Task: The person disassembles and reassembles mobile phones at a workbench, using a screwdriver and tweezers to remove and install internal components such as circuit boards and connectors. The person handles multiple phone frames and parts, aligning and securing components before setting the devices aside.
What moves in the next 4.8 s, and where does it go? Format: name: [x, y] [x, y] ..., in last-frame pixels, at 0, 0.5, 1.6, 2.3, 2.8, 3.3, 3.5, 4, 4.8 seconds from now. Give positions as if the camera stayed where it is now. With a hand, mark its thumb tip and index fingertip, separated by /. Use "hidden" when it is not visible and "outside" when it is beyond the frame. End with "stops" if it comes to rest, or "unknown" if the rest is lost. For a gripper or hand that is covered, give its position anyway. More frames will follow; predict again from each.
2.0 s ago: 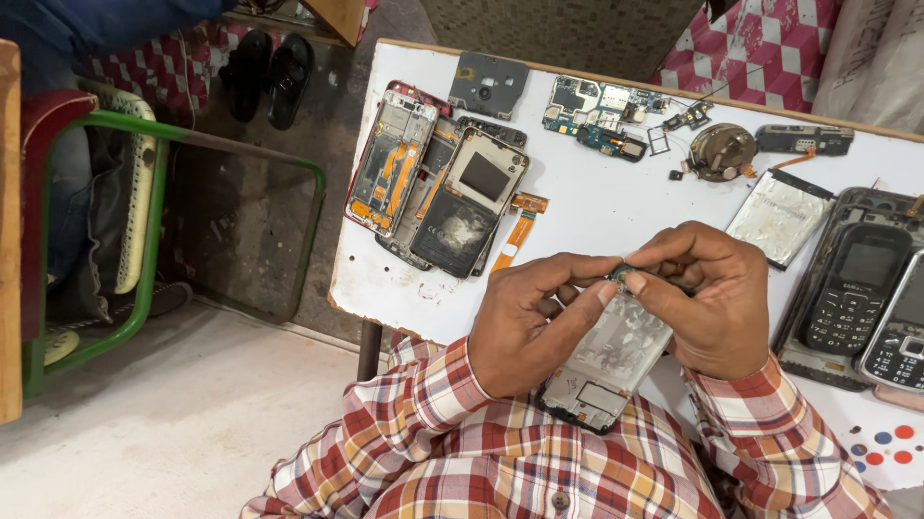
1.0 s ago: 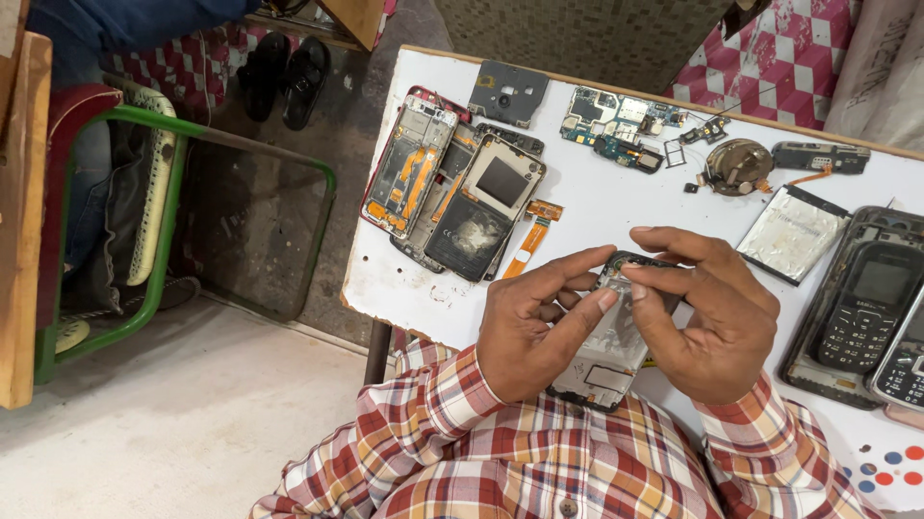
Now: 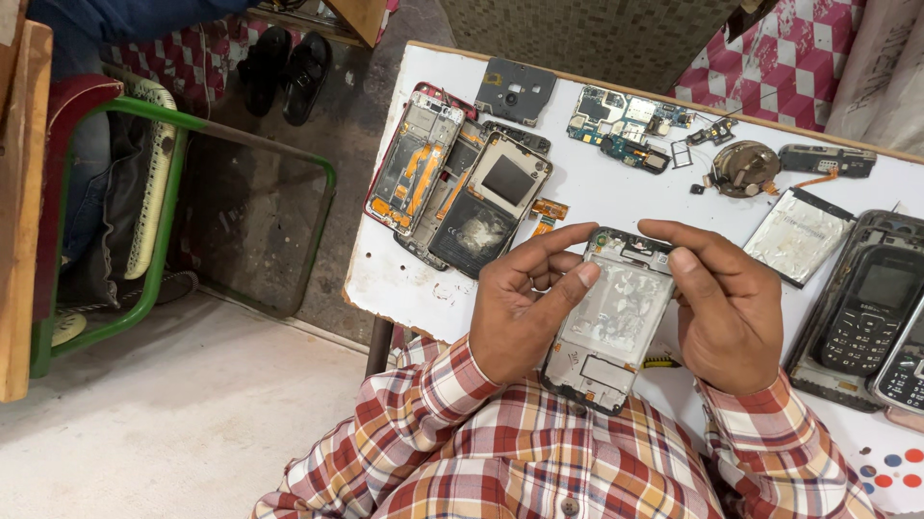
silver phone frame with black rim: [611, 317] [634, 283] [741, 249] outside [864, 444] [822, 436] [811, 457] stops
gold phone back cover: [492, 203] [492, 203] [492, 203] [492, 211] [463, 263] [557, 276] [567, 282] [589, 287] [600, 323]
black phone battery with worn patch: [474, 235] [474, 235] [474, 235] [487, 247] [506, 281] [525, 314] [535, 316] hidden hidden
left hand: [591, 277]/[593, 228] [592, 296]/[608, 288] [516, 269]/[479, 206] [515, 276]/[460, 191] [423, 271]/[487, 243] [568, 339]/[531, 225] [586, 351]/[541, 226] [582, 332]/[592, 267] [589, 359]/[624, 302]
right hand: [677, 255]/[650, 229] [718, 231]/[693, 202] [782, 233]/[774, 219] outside [900, 441]/outside [845, 439]/[891, 411] [800, 406]/[830, 367] [588, 356]/[585, 291] [572, 400]/[625, 297]

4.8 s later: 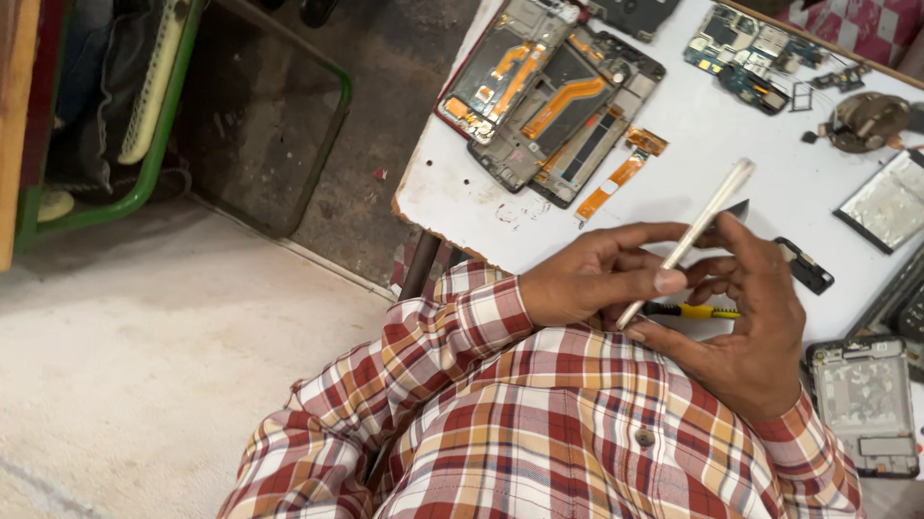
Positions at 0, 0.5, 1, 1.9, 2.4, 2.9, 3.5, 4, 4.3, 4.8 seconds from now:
gold phone back cover: [686, 245] [681, 224] [707, 248] [638, 181] [641, 184] [646, 177] [682, 211] [776, 279] [772, 276] [766, 278]
black phone battery with worn patch: hidden [645, 266] [659, 285] [685, 318] outside outside hidden hidden hidden hidden
white phone display with orange flex cables: [501, 68] [501, 68] [501, 68] [501, 68] [501, 68] [501, 68] [501, 68] [501, 68] [528, 50] [505, 44]
left hand: [672, 281]/[698, 233] [644, 231]/[685, 244] [663, 270]/[712, 232] [594, 166]/[669, 170] [594, 165]/[677, 166] [589, 163]/[675, 170] [625, 187]/[679, 199] [590, 135]/[570, 68] [546, 105]/outside [519, 86]/[467, 1]
right hand: [637, 326]/[725, 215] [646, 294]/[698, 237] [630, 307]/[715, 257] [723, 337]/[732, 331] [854, 371]/[880, 356] [902, 378]/outside [825, 325]/[843, 310] [764, 289]/[773, 278] [765, 291]/[772, 284] [766, 286]/[775, 265]

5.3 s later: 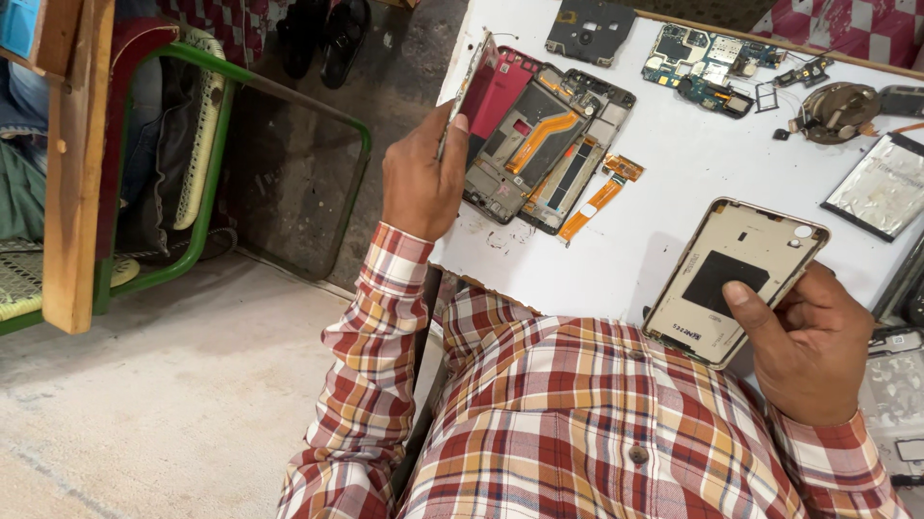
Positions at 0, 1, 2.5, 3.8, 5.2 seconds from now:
gold phone back cover: [733, 283] [723, 286] [839, 272] [719, 249] [713, 245]
white phone display with orange flex cables: [466, 94] [602, 173] [627, 218] [694, 239] [697, 225]
left hand: [461, 115]/[457, 97] [530, 180]/[597, 154] [585, 213]/[609, 177] [680, 286]/[693, 203] [655, 275]/[686, 244]
right hand: [734, 288]/[742, 266] [740, 284]/[801, 204] [864, 278]/[847, 262] [682, 291]/[742, 209] [813, 239]/[843, 185]

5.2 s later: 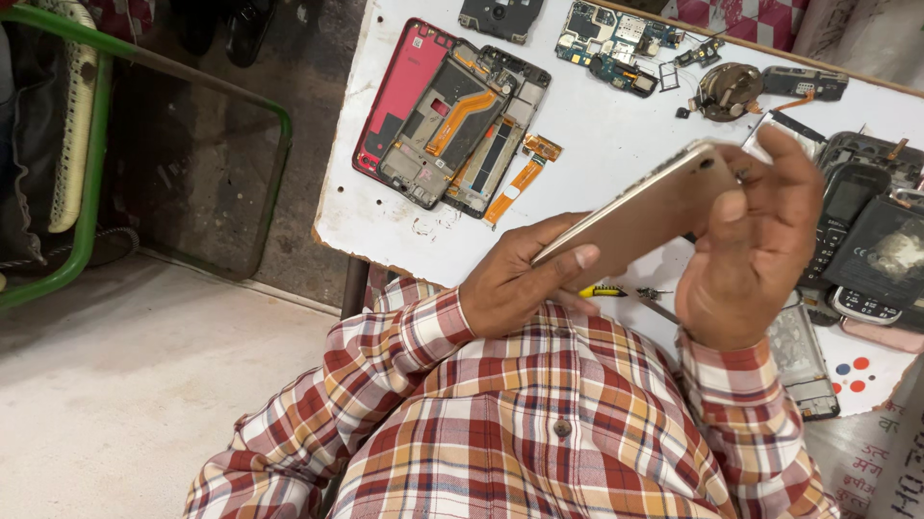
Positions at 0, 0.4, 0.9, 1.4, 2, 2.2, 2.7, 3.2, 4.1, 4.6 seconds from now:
gold phone back cover: [640, 219] [627, 243] [621, 214] [627, 244] [601, 226] [597, 233] [607, 238] [603, 275] [595, 262] [610, 276]
white phone display with orange flex cables: [624, 199] [618, 218] [618, 217] [618, 217] [590, 232] [585, 239] [598, 247] [598, 266] [588, 230] [602, 251]
left hand: [587, 251]/[615, 220] [581, 253]/[613, 244] [552, 211]/[610, 216] [601, 293]/[585, 170] [557, 268]/[588, 179] [586, 280]/[594, 191] [610, 306]/[602, 186] [590, 306]/[640, 254] [566, 249]/[613, 280] [569, 302]/[627, 260]
right hand: [729, 209]/[753, 156] [720, 190]/[707, 200] [708, 186]/[682, 212] [733, 240]/[683, 164] [691, 246]/[644, 244] [678, 249]/[652, 286] [697, 239]/[652, 249] [638, 248]/[649, 219] [640, 251]/[679, 219] [662, 269]/[677, 238]

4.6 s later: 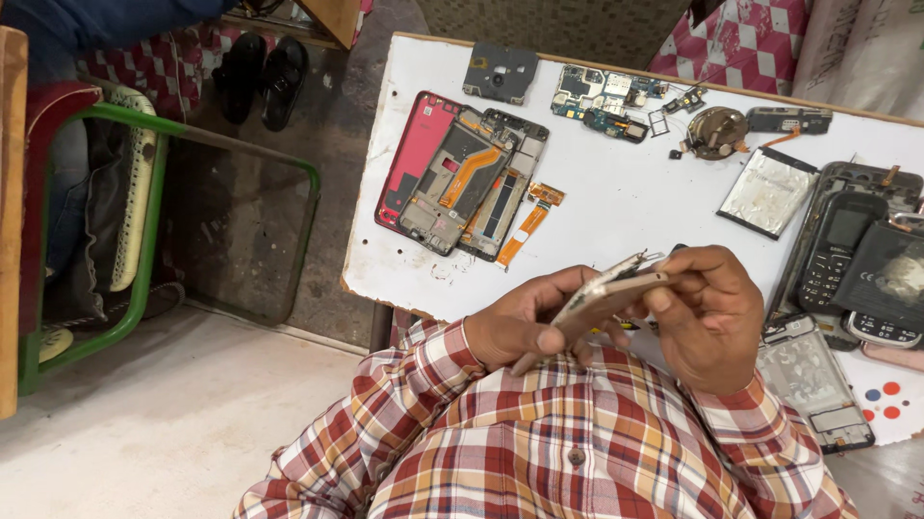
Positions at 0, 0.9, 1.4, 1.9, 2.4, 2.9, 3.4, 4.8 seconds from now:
gold phone back cover: [603, 307] [602, 281] [588, 254] [597, 258] [595, 232] [603, 262] [584, 249] [575, 220]
white phone display with orange flex cables: [595, 284] [572, 290] [561, 270] [568, 275] [582, 285] [562, 272] [492, 226] [557, 285]
left hand: [559, 335]/[620, 291] [588, 290]/[567, 255] [565, 252]/[539, 238] [577, 260]/[540, 238] [583, 280]/[540, 252] [584, 270]/[550, 223] [517, 251]/[498, 186] [536, 244]/[603, 271]
right hand: [654, 299]/[667, 268] [597, 310]/[614, 217] [594, 300]/[590, 249] [611, 295]/[592, 259] [612, 281]/[599, 268] [601, 293]/[634, 215] [620, 273]/[660, 198] [602, 246]/[600, 232]

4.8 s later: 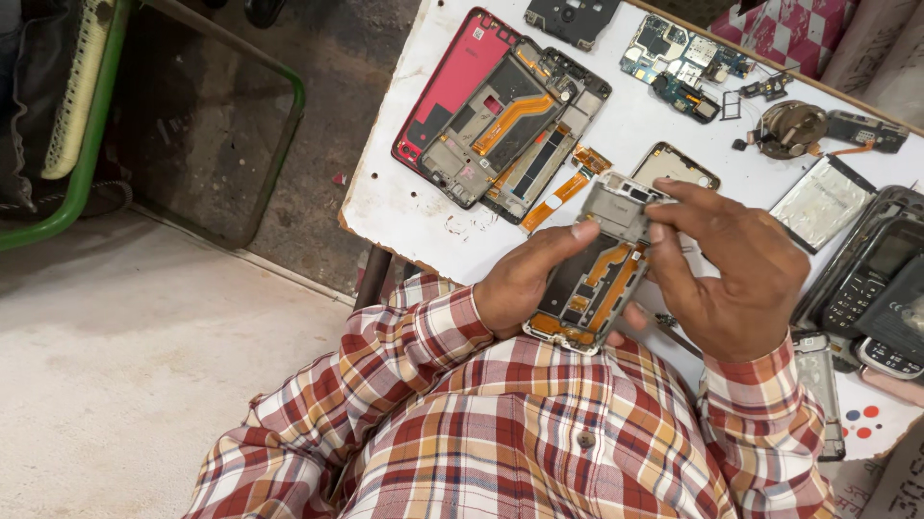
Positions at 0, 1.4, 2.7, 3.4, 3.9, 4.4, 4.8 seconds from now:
white phone display with orange flex cables: [595, 264] [607, 271] [609, 286] [601, 270] [576, 231] [597, 286] [607, 309]
left hand: [585, 217]/[643, 257] [595, 245]/[646, 259] [621, 318]/[656, 287] [619, 296]/[646, 254] [610, 247]/[620, 178] [586, 267]/[589, 192] [553, 284]/[564, 256]
right hand: [662, 230]/[662, 215] [718, 254]/[685, 204] [732, 205]/[766, 190] [732, 212]/[761, 173] [628, 301]/[638, 270] [664, 302]/[655, 284] [672, 312]/[665, 293]

